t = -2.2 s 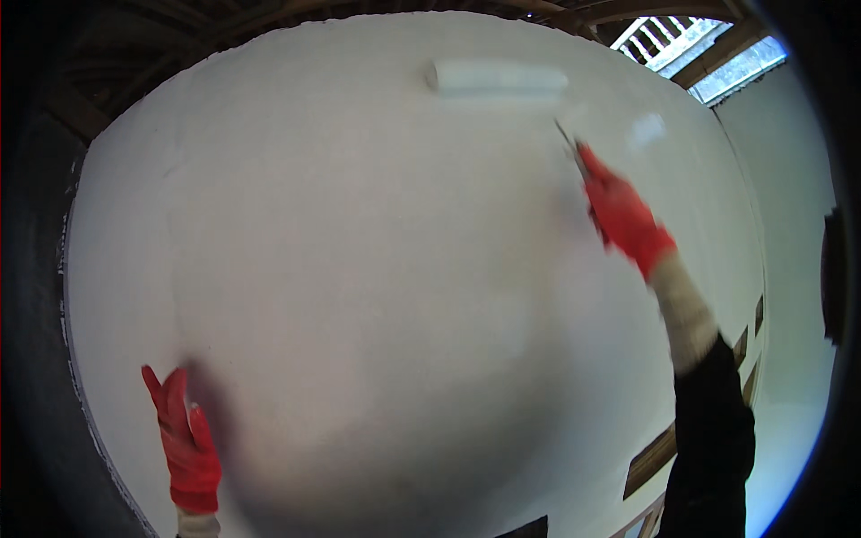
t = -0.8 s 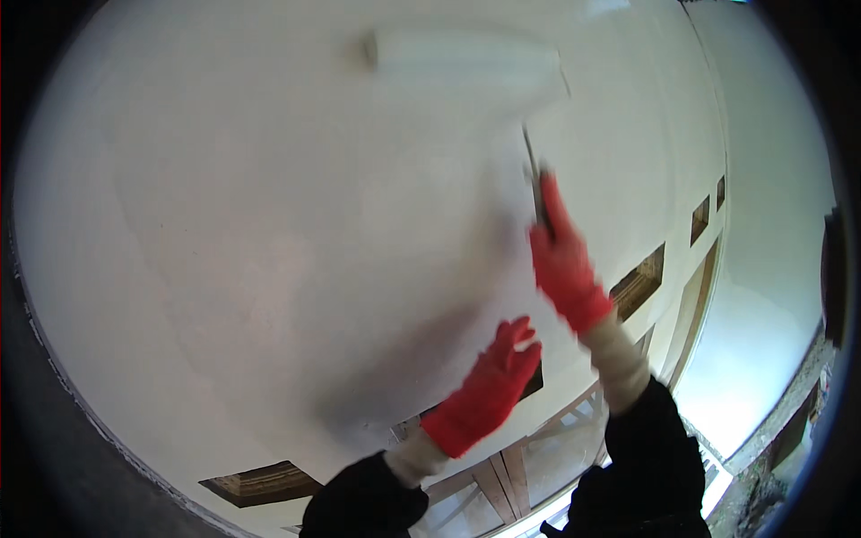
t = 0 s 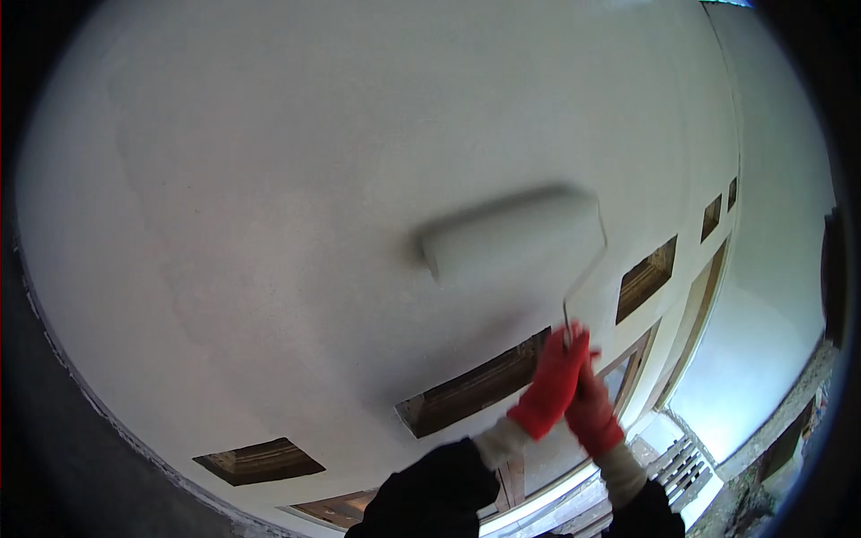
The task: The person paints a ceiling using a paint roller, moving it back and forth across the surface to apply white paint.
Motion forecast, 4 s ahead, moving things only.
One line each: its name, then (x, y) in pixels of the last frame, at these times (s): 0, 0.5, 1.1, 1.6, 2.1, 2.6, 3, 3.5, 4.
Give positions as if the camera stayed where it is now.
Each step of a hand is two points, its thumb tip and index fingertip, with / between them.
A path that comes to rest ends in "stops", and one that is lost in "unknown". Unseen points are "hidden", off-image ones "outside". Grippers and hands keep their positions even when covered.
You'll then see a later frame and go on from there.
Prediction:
white paint roller with dark handle: (509, 237) (519, 320) outside hidden (496, 325) (466, 187) (485, 369) (328, 7) hidden
left hand: (581, 335)/(584, 340) (586, 389)/(589, 391) (545, 133)/(524, 66) (470, 197)/(463, 140) (523, 446)/(538, 415) (532, 438)/(522, 398) (532, 473)/(527, 448) (283, 361)/(253, 309) (112, 297)/(100, 272)
right hand: (565, 377)/(581, 337) (580, 437)/(584, 411) outside outside (540, 436)/(546, 400) (529, 364)/(550, 324) (530, 472)/(537, 443) (466, 152)/(469, 97) unknown

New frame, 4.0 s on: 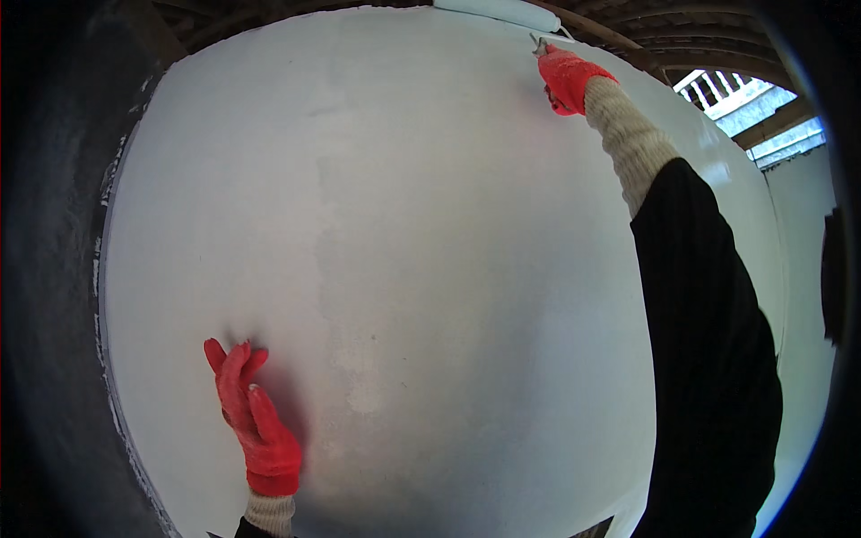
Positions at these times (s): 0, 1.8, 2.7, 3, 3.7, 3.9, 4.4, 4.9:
white paint roller with dark handle: (500, 11) (515, 448) (473, 528) (479, 337) (437, 9) (420, 28) (430, 44) (411, 92)
left hand: (253, 385)/(242, 345) (299, 383)/(283, 347) (270, 392)/(264, 353) (277, 391)/(268, 353) (288, 398)/(273, 356) (281, 398)/(263, 356) (287, 396)/(270, 355) (278, 393)/(265, 355)
right hand: (540, 60)/(539, 62) outside outside (505, 508)/(531, 468) (477, 59)/(478, 56) (486, 91)/(489, 75) (481, 110)/(485, 83) (504, 236)/(514, 184)

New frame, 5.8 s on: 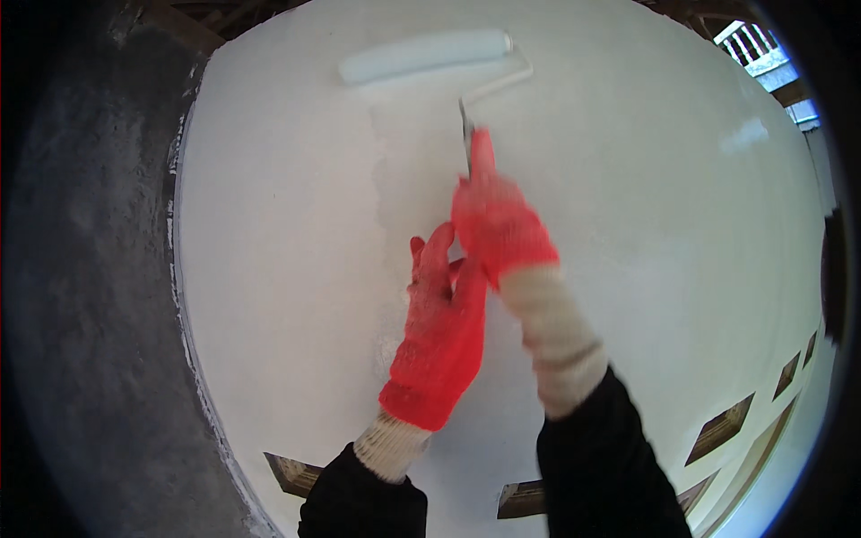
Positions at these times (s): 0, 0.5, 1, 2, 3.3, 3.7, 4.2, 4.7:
white paint roller with dark handle: (425, 55) (450, 133) (442, 137) (432, 231) (425, 413) (436, 509) outside outside
left hand: (485, 271)/(455, 234) (502, 230)/(499, 245) (442, 229)/(425, 249) (450, 366)/(434, 371) (467, 512)/(456, 493) outside outside outside
right hand: (468, 194)/(487, 150) (489, 361)/(526, 306) (511, 503)/(504, 471) (478, 501)/(490, 459) (427, 536)/(431, 521) outside outside outside

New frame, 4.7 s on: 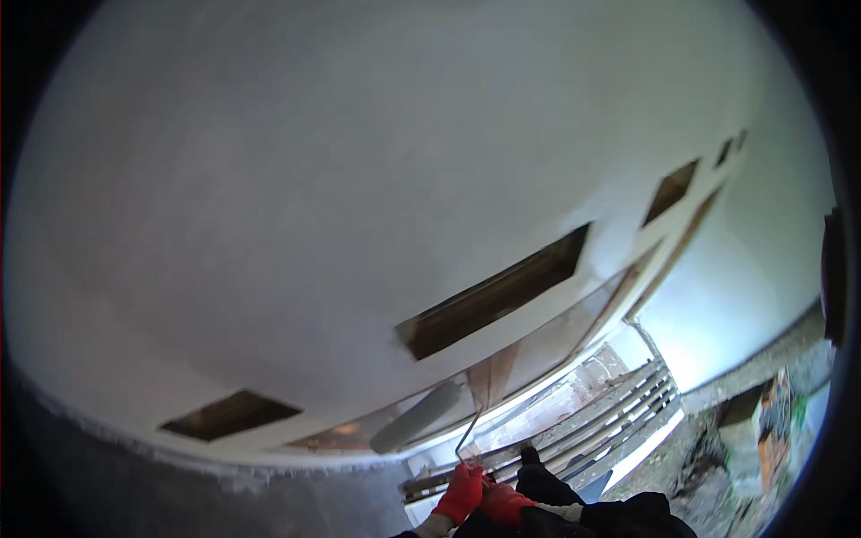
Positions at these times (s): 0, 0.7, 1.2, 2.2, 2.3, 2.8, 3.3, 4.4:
white paint roller with dark handle: (416, 418) (609, 315) (638, 292) (664, 261) (661, 267) (639, 277) (642, 274) (681, 248)
left hand: (480, 469)/(479, 473) (655, 403)/(650, 396) (671, 373)/(664, 366) (699, 322)/(692, 318) (696, 322)/(689, 320) (680, 325)/(673, 325) (682, 322)/(677, 321) (712, 300)/(707, 295)
right hand: (472, 500)/(472, 487) (632, 421)/(629, 417) (644, 389)/(647, 379) (687, 336)/(684, 333) (688, 336)/(685, 334) (682, 335)/(681, 334) (682, 332)/(681, 331) (704, 315)/(701, 315)

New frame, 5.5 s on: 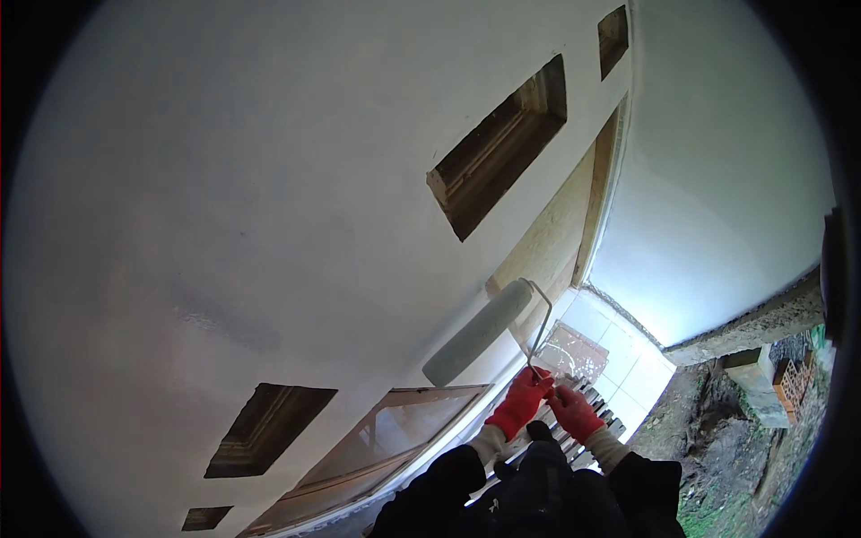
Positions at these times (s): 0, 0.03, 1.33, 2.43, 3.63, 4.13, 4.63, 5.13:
white paint roller with dark handle: (478, 332) (475, 330) (357, 112) hidden (488, 331) (465, 321) (357, 94) (273, 28)
left hand: (554, 378)/(550, 375) (550, 375)/(546, 373) (476, 233)/(494, 223) (100, 317)/(102, 244) (554, 407)/(561, 397) (538, 379)/(540, 376) (532, 290)/(513, 233) (498, 322)/(467, 251)
right hand: (551, 398)/(556, 399) (548, 395)/(553, 396) (536, 311)/(526, 258) unknown

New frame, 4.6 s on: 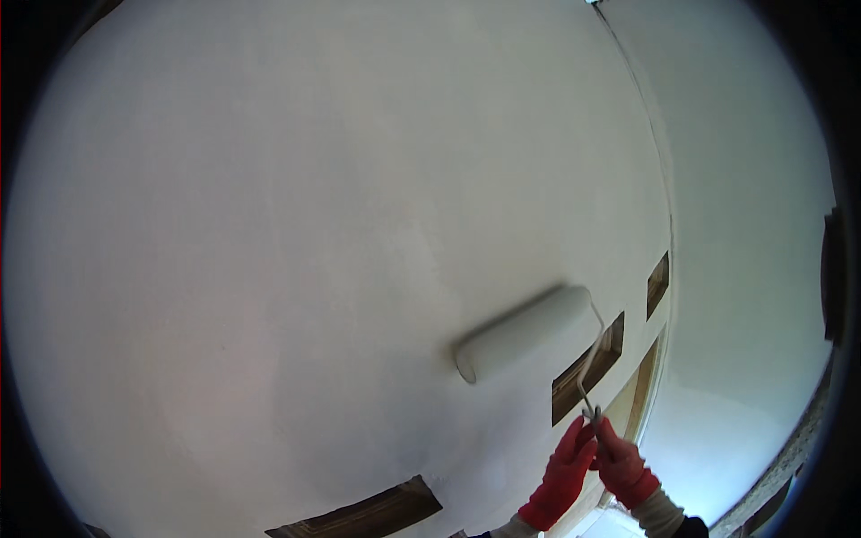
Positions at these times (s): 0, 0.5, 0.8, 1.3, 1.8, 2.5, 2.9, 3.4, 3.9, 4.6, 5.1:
white paint roller with dark handle: (523, 334) (497, 279) (486, 244) (499, 366) (504, 454) (478, 444) (466, 389) (467, 356) (492, 532) (529, 509) (515, 504)
left hand: (593, 444)/(585, 418) (580, 452)/(567, 421) (585, 454)/(579, 427) (567, 492)/(564, 474) (550, 521)/(543, 513) (533, 528)/(549, 520) (504, 532)/(519, 521) outside outside outside (564, 519)/(570, 525)
right hand: (599, 450)/(600, 419) (586, 423)/(588, 385) (573, 409)/(578, 362) (563, 486)/(579, 443) (563, 532)/(567, 502) outside/(544, 506) (529, 510)/(537, 476) (527, 499)/(544, 462) outside outside outside/(579, 537)

